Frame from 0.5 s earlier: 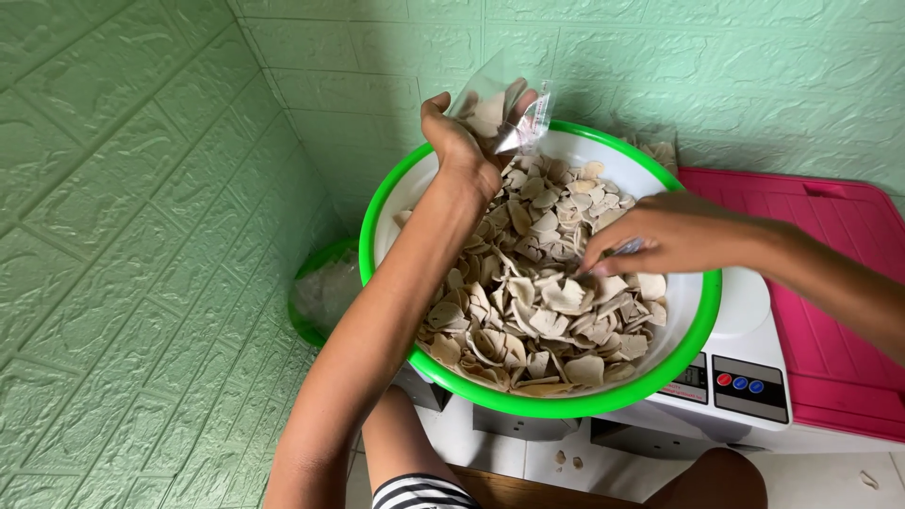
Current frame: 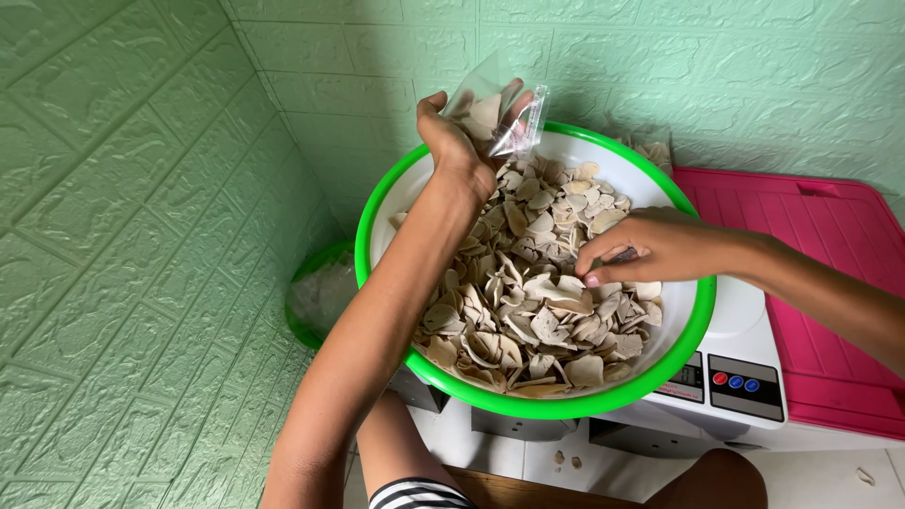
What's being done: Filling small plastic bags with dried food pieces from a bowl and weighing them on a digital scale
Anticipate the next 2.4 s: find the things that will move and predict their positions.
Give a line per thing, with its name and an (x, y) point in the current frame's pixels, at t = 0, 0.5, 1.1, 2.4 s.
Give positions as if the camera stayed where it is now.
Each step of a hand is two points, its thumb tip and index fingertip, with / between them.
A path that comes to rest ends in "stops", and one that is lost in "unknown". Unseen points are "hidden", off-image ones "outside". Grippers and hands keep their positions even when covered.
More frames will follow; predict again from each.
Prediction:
small clear plastic bag of dried pieces: (495, 112) (495, 115) (501, 118) (521, 102)
metal spoon: (600, 263) (605, 268) (611, 240) (607, 41)
spoonful of dried food pieces: hidden (563, 302) (572, 250) hidden
left hand: (455, 99)/(464, 103) (452, 100)/(462, 106) (449, 104)/(475, 91) (483, 99)/(490, 100)
right hand: (589, 286)/(589, 291) (599, 288)/(588, 297) (629, 239)/(604, 240) (577, 101)/(584, 107)

